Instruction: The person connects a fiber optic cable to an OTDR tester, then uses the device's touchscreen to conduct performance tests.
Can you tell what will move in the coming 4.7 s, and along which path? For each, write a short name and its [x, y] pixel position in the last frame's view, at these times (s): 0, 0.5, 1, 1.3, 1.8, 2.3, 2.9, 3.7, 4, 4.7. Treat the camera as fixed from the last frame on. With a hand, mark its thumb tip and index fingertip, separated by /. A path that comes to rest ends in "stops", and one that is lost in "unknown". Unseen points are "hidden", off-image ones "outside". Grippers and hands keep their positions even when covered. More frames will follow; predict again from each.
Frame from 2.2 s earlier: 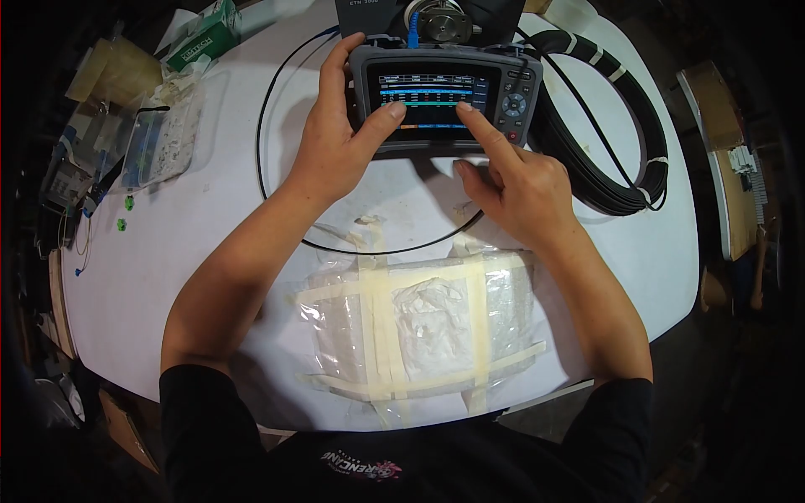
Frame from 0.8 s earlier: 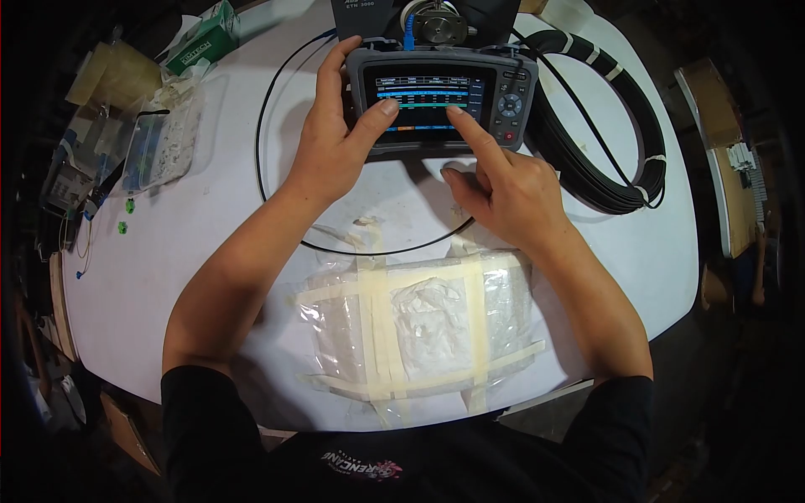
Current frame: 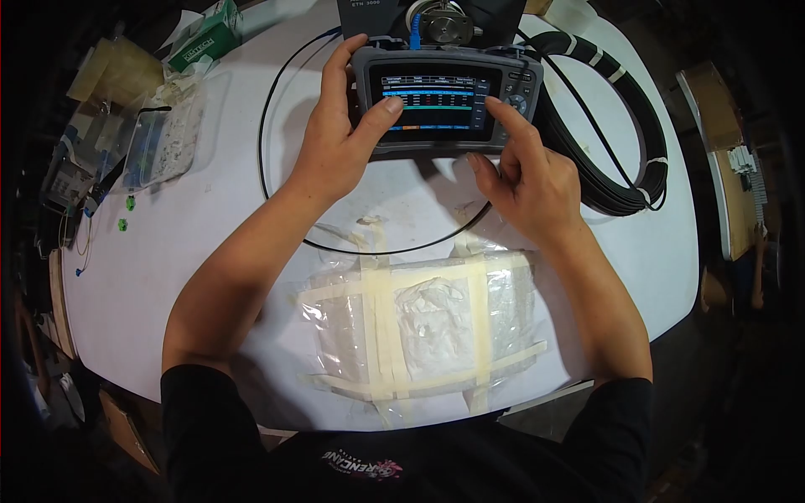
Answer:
left hand: [400, 102]/[362, 43] [375, 87]/[363, 40] [385, 91]/[363, 43] [392, 94]/[362, 41] [410, 100]/[364, 41] [403, 98]/[363, 43] [397, 103]/[361, 41] [393, 115]/[362, 40] [392, 97]/[363, 42] [396, 94]/[365, 42]
right hand: [480, 159]/[493, 96] [480, 158]/[489, 98] [478, 158]/[491, 91] [474, 165]/[477, 115] [473, 164]/[479, 108] [476, 158]/[489, 97] [477, 159]/[490, 94] [456, 187]/[446, 135] [463, 175]/[460, 122] [504, 141]/[506, 110]

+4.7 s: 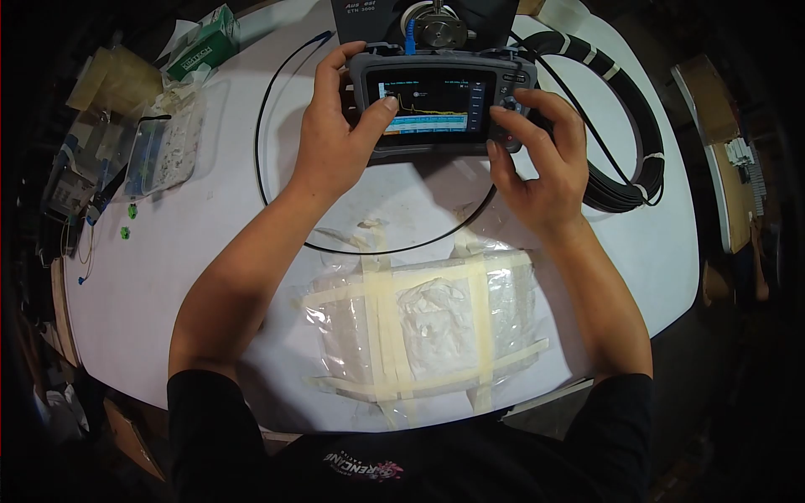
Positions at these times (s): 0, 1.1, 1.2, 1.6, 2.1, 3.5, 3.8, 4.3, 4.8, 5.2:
left hand: [393, 100]/[361, 49] [377, 94]/[359, 50] [377, 95]/[359, 50] [376, 92]/[359, 49] [377, 91]/[358, 50] [377, 92]/[358, 50] [376, 92]/[356, 49] [378, 94]/[359, 48] [382, 97]/[360, 49] [365, 94]/[360, 50]
right hand: [500, 143]/[501, 112] [508, 140]/[515, 100] [516, 138]/[526, 100] [522, 110]/[536, 74] [518, 106]/[535, 72] [522, 110]/[535, 72] [515, 120]/[533, 77] [463, 147]/[450, 96] [461, 163]/[452, 122] [459, 169]/[464, 154]

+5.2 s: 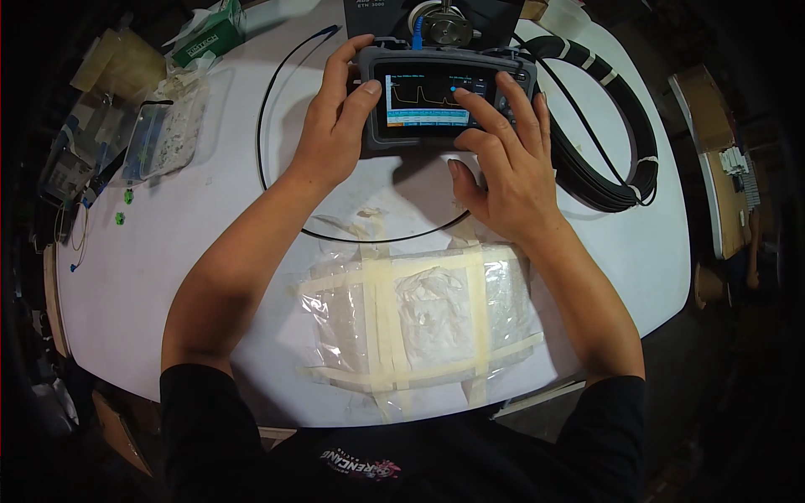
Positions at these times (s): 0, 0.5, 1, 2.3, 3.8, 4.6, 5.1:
left hand: [373, 83]/[370, 42] [375, 82]/[369, 41] [377, 83]/[369, 41] [378, 85]/[370, 42] [399, 84]/[370, 42] [400, 76]/[366, 43] [402, 76]/[367, 43]
right hand: [461, 161]/[467, 146] [440, 165]/[446, 147] [437, 166]/[443, 150] [446, 165]/[450, 154] [451, 167]/[453, 154] stops

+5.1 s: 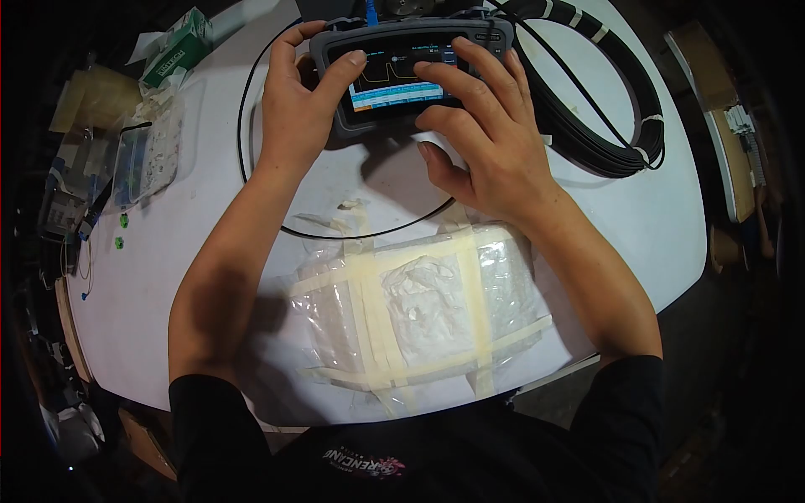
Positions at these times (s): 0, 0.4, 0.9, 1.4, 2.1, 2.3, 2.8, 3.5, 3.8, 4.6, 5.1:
left hand: [361, 56]/[323, 29] [362, 53]/[322, 30] [327, 57]/[323, 28] [330, 62]/[322, 29] [336, 64]/[321, 30] stops
right hand: [434, 143]/[431, 128] [434, 143]/[432, 127] [479, 120]/[482, 113] [485, 122]/[491, 111] [496, 68]/[512, 21] [486, 66]/[504, 14] stops

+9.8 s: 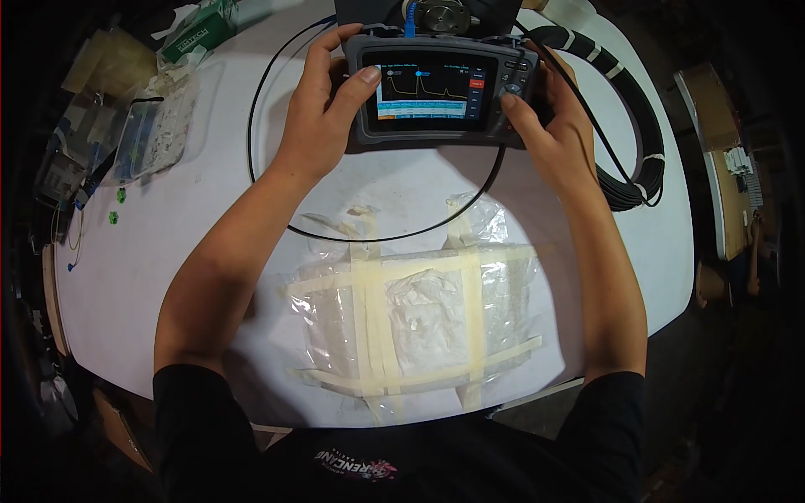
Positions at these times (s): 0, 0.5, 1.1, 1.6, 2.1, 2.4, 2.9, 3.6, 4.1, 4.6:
right hand: [505, 98]/[532, 48] [506, 96]/[531, 49] [507, 95]/[531, 49] [508, 95]/[530, 50] [507, 95]/[531, 50] [506, 95]/[530, 50] [477, 85]/[534, 44] [503, 95]/[529, 49] [518, 99]/[527, 49] [519, 100]/[527, 49]

